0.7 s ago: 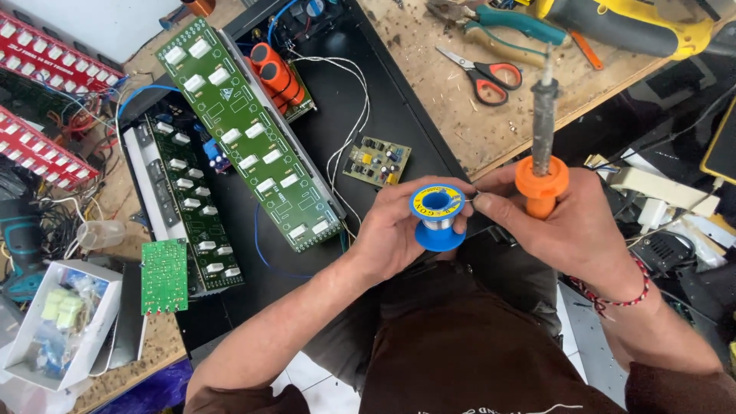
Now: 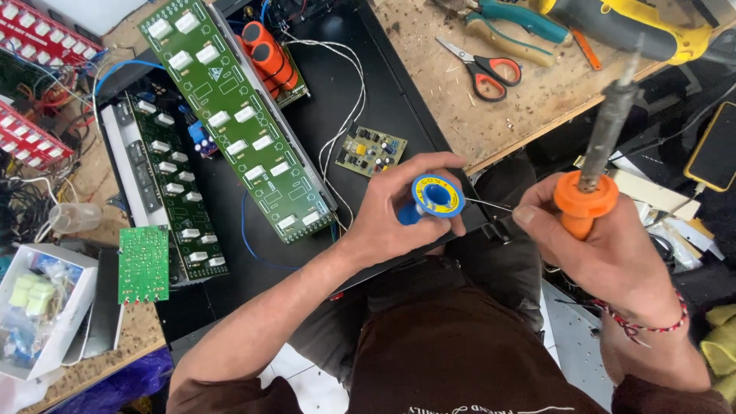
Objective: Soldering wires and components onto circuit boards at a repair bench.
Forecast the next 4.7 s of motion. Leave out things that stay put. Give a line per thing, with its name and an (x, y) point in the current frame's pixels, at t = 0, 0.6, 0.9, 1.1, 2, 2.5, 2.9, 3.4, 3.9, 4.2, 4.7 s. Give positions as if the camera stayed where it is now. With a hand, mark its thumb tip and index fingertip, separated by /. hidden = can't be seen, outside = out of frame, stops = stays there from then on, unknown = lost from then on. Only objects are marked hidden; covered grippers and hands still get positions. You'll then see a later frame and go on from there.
blue solder wire spool with yellow label: (432, 200) (462, 214) (433, 200) (431, 198) (428, 198) (428, 197) (430, 197) (435, 196) (440, 198) (443, 196) (449, 198)
orange-handled soldering iron: (591, 178) (604, 203) (598, 236) (592, 242) (575, 236) stops
left hand: (448, 223)/(469, 176) (471, 226)/(478, 189) (447, 204)/(446, 173) (442, 199)/(438, 170) (443, 199)/(436, 167) (444, 200)/(436, 167) (443, 199)/(439, 168) (447, 199)/(444, 166) (451, 199)/(450, 168) (453, 199)/(453, 168) (455, 201)/(458, 169)
right hand: (517, 212)/(522, 228) (542, 237)/(545, 247) (590, 269)/(602, 247) (608, 264)/(614, 226) (600, 254)/(600, 222) (599, 257)/(601, 227) (595, 257)/(600, 227) stops

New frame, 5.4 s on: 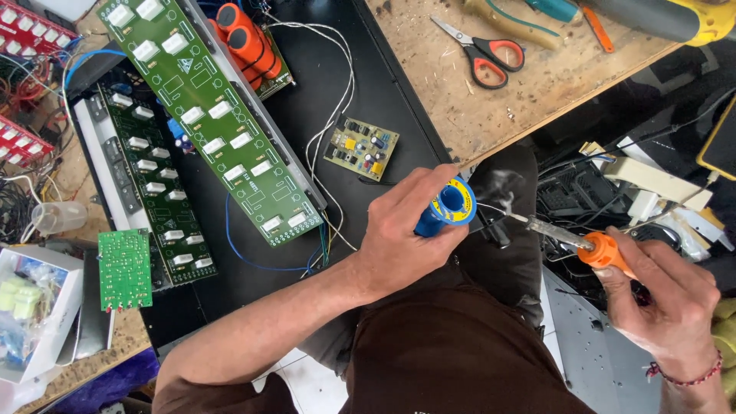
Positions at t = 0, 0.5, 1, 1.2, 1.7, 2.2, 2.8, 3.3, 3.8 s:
blue solder wire spool with yellow label: (447, 207) (455, 208) (457, 206) (459, 207) (462, 208) (463, 208) (442, 204) (494, 63) (441, 49)
orange-handled soldering iron: (583, 244) (580, 244) (581, 244) (578, 243) (577, 242) (578, 243) (599, 231) (660, 217) (664, 194)
left hand: (454, 210)/(460, 174) (460, 210)/(466, 175) (461, 210)/(469, 175) (464, 211)/(469, 176) (465, 214)/(472, 176) (469, 215)/(472, 174) (455, 201)/(450, 164) (478, 73)/(490, 64) (463, 98)/(496, 104)
right hand: (603, 264)/(614, 233) (600, 263)/(610, 229) (601, 262)/(610, 231) (601, 263)/(607, 229) (598, 261)/(606, 232) (600, 262)/(609, 231) (612, 250)/(617, 226) (659, 243)/(651, 234) (659, 224)/(654, 204)

